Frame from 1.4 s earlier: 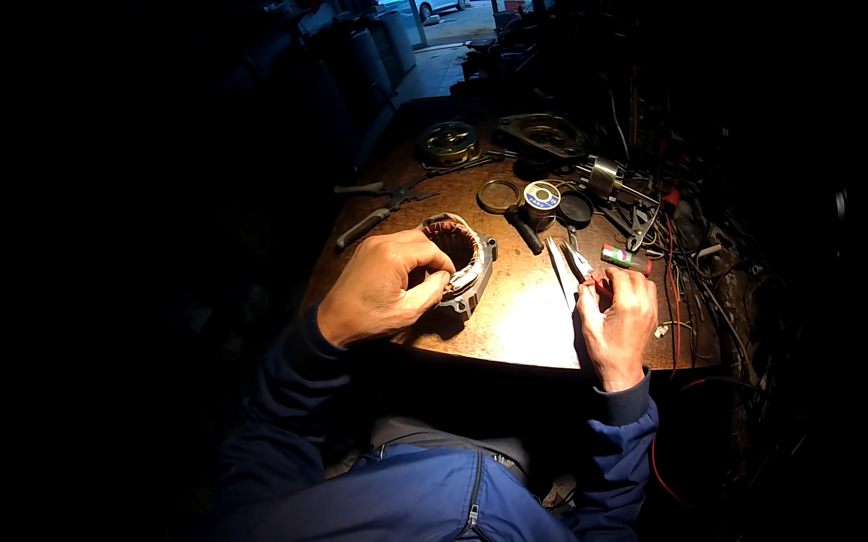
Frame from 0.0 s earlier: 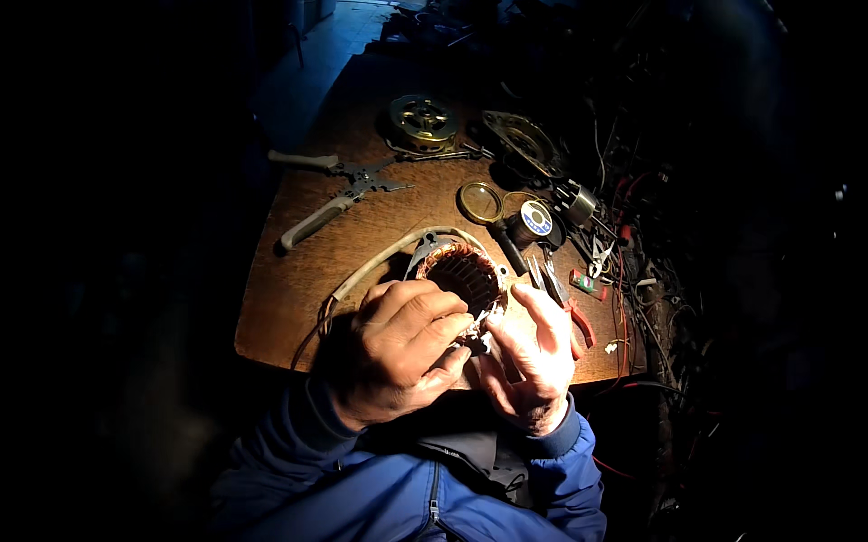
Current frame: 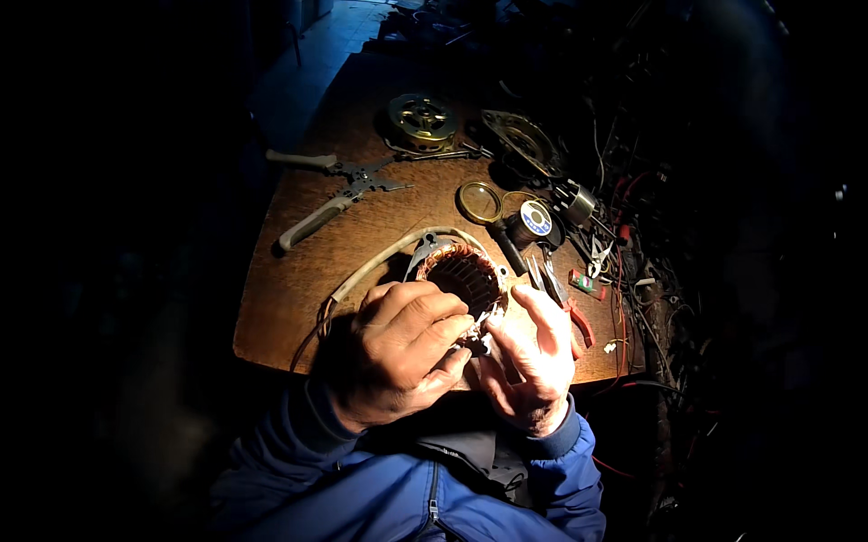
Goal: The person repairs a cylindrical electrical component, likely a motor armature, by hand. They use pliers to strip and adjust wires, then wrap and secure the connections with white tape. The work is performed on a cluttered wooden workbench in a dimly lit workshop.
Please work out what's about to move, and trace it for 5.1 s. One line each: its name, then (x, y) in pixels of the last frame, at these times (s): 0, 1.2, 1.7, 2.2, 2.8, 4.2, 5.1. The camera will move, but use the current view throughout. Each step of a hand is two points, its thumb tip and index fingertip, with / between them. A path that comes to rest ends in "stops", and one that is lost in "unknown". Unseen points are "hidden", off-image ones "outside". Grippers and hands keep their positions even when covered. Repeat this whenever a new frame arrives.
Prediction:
motor stator with copper windings: (457, 287) (454, 294) (456, 296) (455, 298) (453, 298) (457, 299) (463, 307)
left hand: (454, 349)/(468, 320) (452, 279)/(476, 255) (471, 290)/(479, 258) (475, 287)/(482, 255) (468, 279)/(477, 254) (471, 277)/(487, 264) (480, 280)/(492, 265)
right hand: (487, 355)/(490, 316) (489, 299)/(480, 296) (487, 303)/(476, 309) (492, 299)/(482, 310) (494, 301)/(486, 313) (495, 294)/(492, 303) (501, 287)/(503, 297)

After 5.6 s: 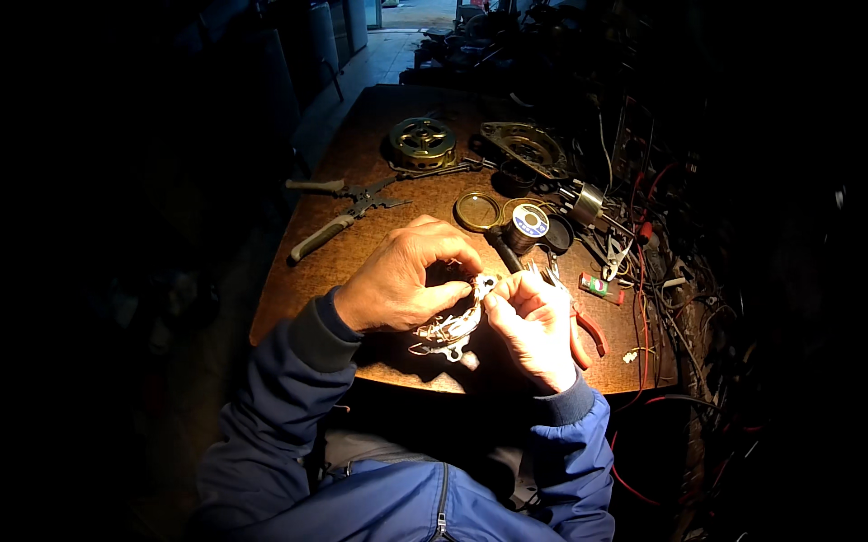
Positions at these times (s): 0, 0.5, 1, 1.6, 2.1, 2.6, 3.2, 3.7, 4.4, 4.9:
left hand: (463, 289)/(475, 273) (462, 295)/(472, 277) (460, 294)/(468, 276) (464, 291)/(472, 274) (465, 293)/(474, 274) (465, 293)/(473, 275) (464, 301)/(483, 286) (442, 294)/(477, 287) (430, 288)/(466, 284) (431, 289)/(467, 283)
right hand: (484, 297)/(489, 305) (485, 294)/(488, 302) (482, 294)/(486, 303) (476, 291)/(486, 303) (481, 290)/(493, 300) (480, 292)/(493, 303) (480, 310)/(489, 310) (509, 311)/(505, 308) (476, 308)/(470, 316) (476, 308)/(475, 321)

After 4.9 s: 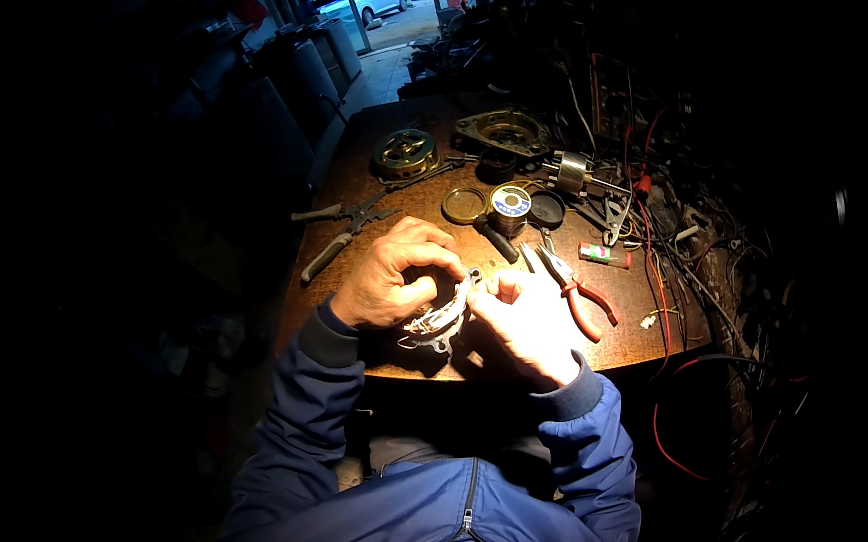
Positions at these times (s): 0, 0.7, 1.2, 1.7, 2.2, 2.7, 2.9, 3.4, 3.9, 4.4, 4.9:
left hand: (425, 284)/(457, 273) (425, 284)/(458, 274) (425, 284)/(458, 274) (422, 283)/(457, 274) (426, 284)/(459, 275) (426, 285)/(460, 275) (425, 284)/(459, 275) (443, 292)/(462, 275) (464, 304)/(467, 277) stops

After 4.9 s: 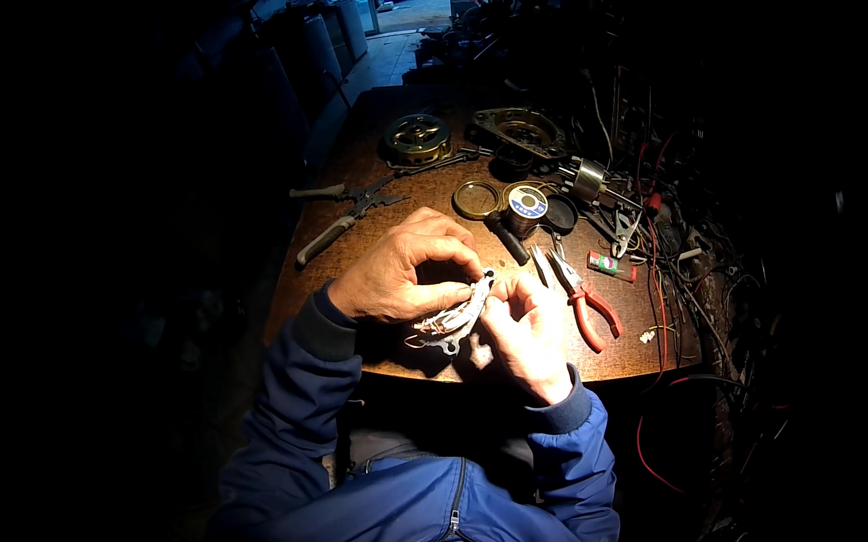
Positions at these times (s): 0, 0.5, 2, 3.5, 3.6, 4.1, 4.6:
right hand: (483, 303)/(487, 311) (483, 305)/(486, 293) (496, 298)/(493, 307) (487, 292)/(486, 293) stops

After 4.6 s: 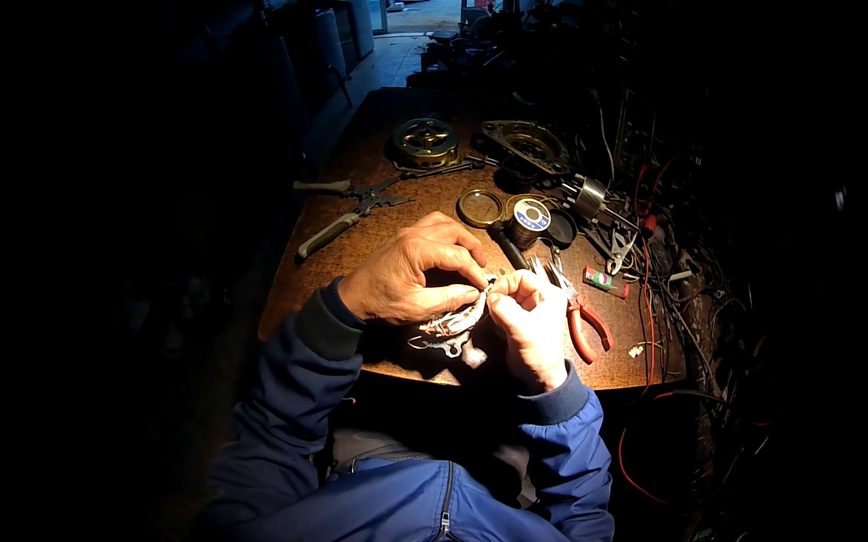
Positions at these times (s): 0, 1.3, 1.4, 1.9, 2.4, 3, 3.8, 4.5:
left hand: (472, 301)/(485, 286) (472, 297)/(487, 286) (472, 297)/(487, 286) (473, 297)/(486, 288) (472, 298)/(486, 288) (475, 293)/(486, 283) (454, 325)/(487, 298) (439, 339)/(490, 303)
right hand: (487, 296)/(487, 299) (482, 306)/(481, 301) (485, 305)/(481, 302) (488, 308)/(484, 313) (491, 304)/(490, 308) (479, 321)/(480, 327) (477, 332)/(474, 328) (497, 320)/(489, 313)

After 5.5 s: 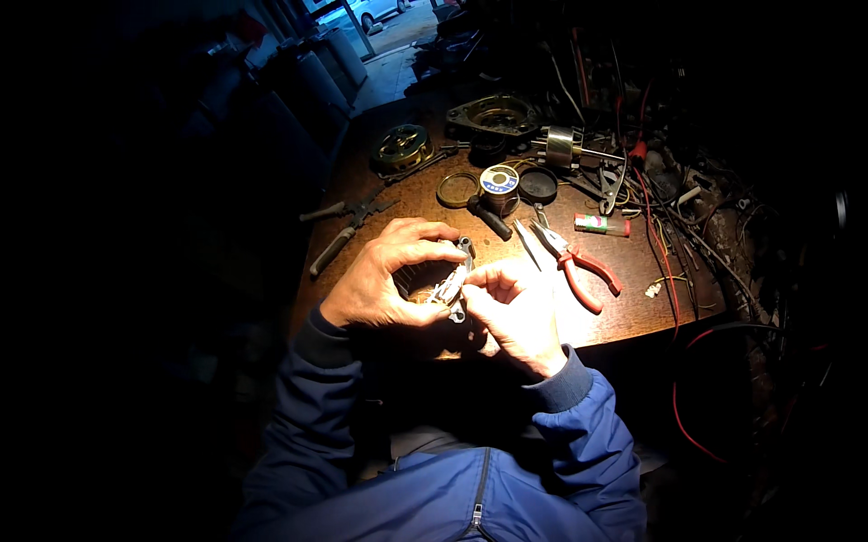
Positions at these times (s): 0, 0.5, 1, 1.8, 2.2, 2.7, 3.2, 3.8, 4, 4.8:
right hand: (462, 295)/(463, 288) (459, 288)/(460, 283) (468, 280)/(468, 283) (467, 287)/(468, 286) (470, 282)/(472, 283) (471, 290)/(471, 287) (469, 281)/(470, 287) (469, 281)/(472, 279) (466, 281)/(471, 280) (484, 287)/(488, 288)

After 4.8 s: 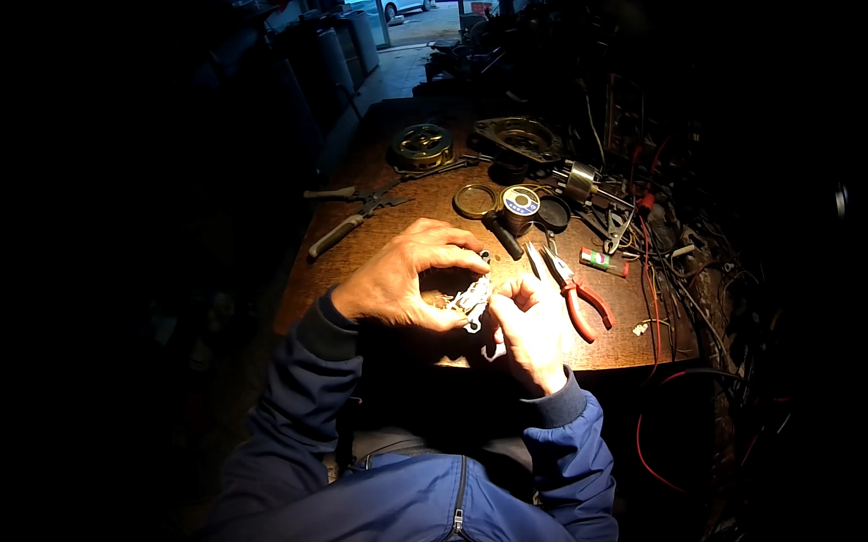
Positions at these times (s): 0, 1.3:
right hand: (487, 300)/(490, 302) (501, 286)/(498, 286)

